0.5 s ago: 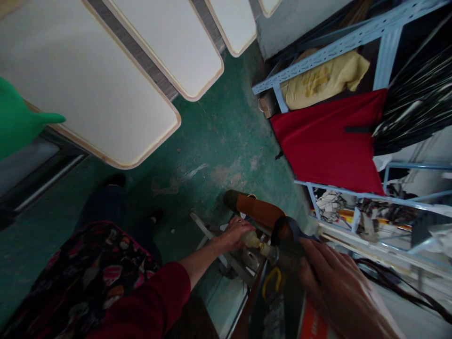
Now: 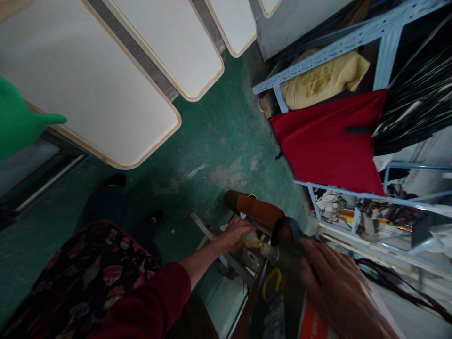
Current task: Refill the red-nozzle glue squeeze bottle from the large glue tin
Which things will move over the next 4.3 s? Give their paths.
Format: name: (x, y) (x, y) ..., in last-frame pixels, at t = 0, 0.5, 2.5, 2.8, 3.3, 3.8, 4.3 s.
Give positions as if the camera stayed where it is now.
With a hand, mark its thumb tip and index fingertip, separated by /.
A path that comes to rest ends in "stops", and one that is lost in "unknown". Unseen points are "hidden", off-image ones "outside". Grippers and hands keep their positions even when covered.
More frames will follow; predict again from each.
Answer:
right hand: (306, 264)/(300, 244) (305, 263)/(300, 243) (299, 260)/(294, 240) (300, 261)/(291, 243) (300, 260)/(295, 241) stops

